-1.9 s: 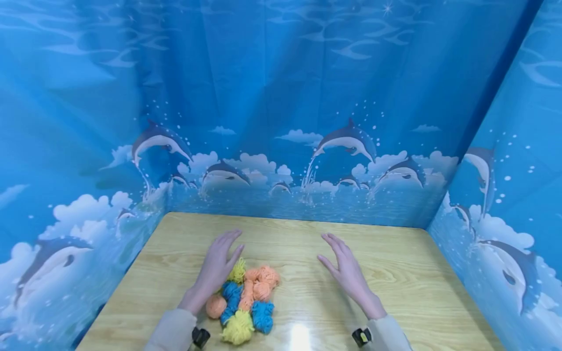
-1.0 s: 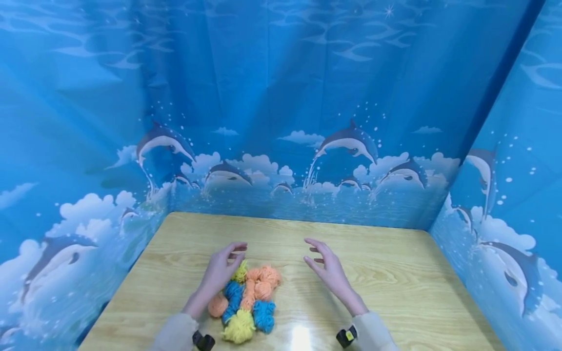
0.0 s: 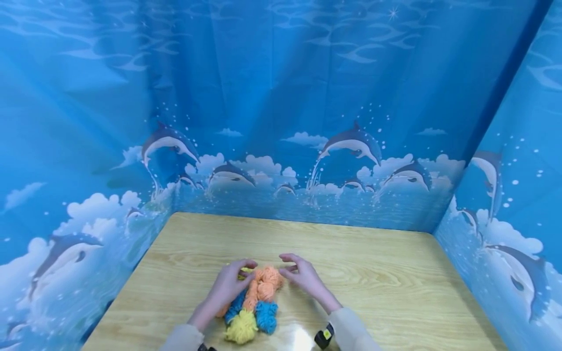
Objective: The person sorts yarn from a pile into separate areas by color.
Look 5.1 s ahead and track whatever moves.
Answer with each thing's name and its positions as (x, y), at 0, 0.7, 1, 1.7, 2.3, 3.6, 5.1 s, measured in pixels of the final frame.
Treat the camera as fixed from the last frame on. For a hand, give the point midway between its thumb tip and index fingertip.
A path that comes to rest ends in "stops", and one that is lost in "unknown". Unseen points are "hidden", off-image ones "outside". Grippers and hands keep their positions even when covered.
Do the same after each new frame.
plump peach yarn bundle: (269, 284) (269, 283) (269, 283) (272, 282) (289, 270) (329, 261) (346, 258)
right hand: (279, 264) (268, 271) (266, 274) (275, 270) (292, 259) (334, 251) (351, 250)

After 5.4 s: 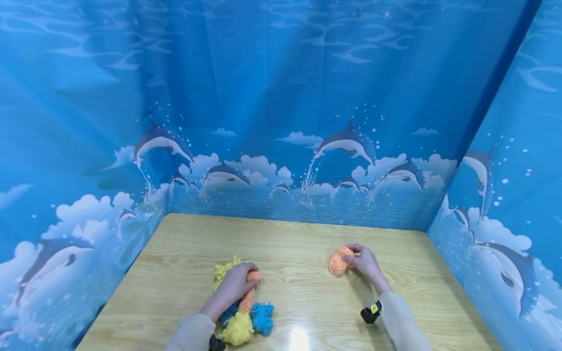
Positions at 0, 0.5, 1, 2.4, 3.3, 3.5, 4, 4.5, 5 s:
slim peach yarn skein: (250, 292) (251, 292) (251, 290) (258, 270) (279, 261) (284, 260) (301, 256) (316, 256) (321, 263)
left hand: (258, 278) (259, 279) (260, 275) (261, 249) (281, 242) (288, 241) (304, 237) (319, 237) (322, 245)

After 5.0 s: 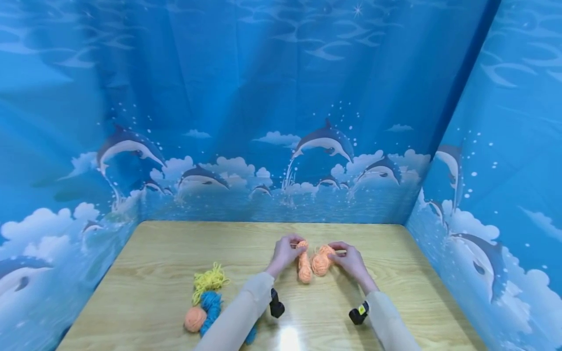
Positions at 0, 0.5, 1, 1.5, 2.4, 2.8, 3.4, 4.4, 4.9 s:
left hand: (305, 245) (308, 248) (305, 243) (297, 239) (268, 241) (250, 240) (226, 244) (200, 281) (199, 297)

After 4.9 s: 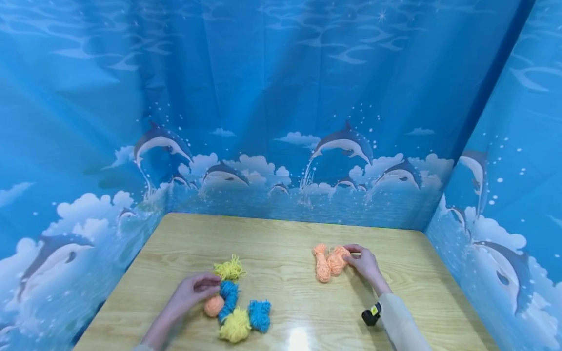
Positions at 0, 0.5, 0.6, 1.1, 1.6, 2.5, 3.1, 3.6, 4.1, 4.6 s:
round peach yarn ball: (214, 305) (214, 306) (214, 306) (212, 303) (218, 278) (233, 258) (255, 249) (273, 242) (290, 242) (302, 254)
left hand: (218, 285) (215, 301) (216, 304) (214, 301) (220, 276) (236, 256) (258, 247) (276, 241) (293, 242) (305, 253)

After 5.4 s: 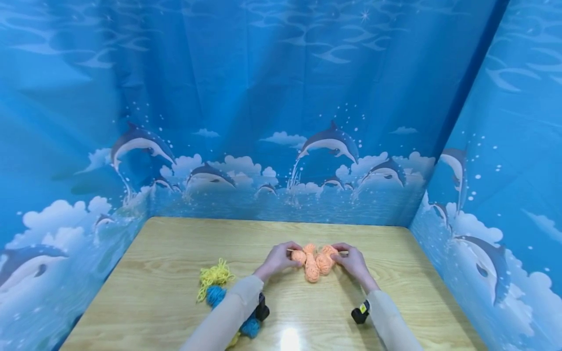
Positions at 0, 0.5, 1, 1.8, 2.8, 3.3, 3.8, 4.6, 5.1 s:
left hand: (302, 258) (299, 252) (291, 253) (268, 258) (245, 268) (237, 274) (233, 284) (225, 296) (224, 307)
right hand: (332, 252) (332, 252) (332, 251) (333, 247) (304, 256) (285, 267) (263, 282) (239, 311) (238, 318)

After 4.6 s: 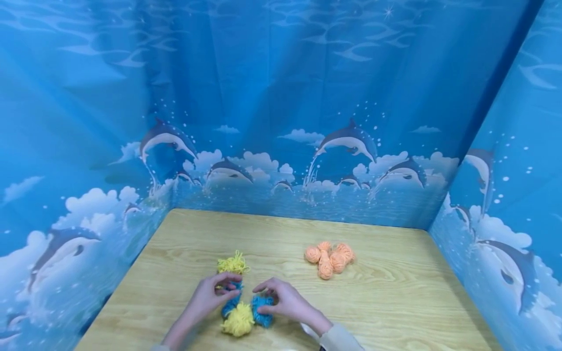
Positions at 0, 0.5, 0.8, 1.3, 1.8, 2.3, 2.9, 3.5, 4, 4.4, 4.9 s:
short blue yarn bundle: (263, 311) (262, 312) (263, 312) (267, 312) (280, 298) (298, 283) (321, 279) (337, 284) (338, 296) stops
left hand: (240, 286) (240, 297) (242, 304) (242, 307) (242, 308) (241, 308) (241, 308) (242, 308) (242, 307) (242, 307) (243, 313)
right hand: (254, 302) (252, 308) (254, 309) (260, 308) (274, 290) (293, 276) (317, 270) (333, 275) (335, 287) stops

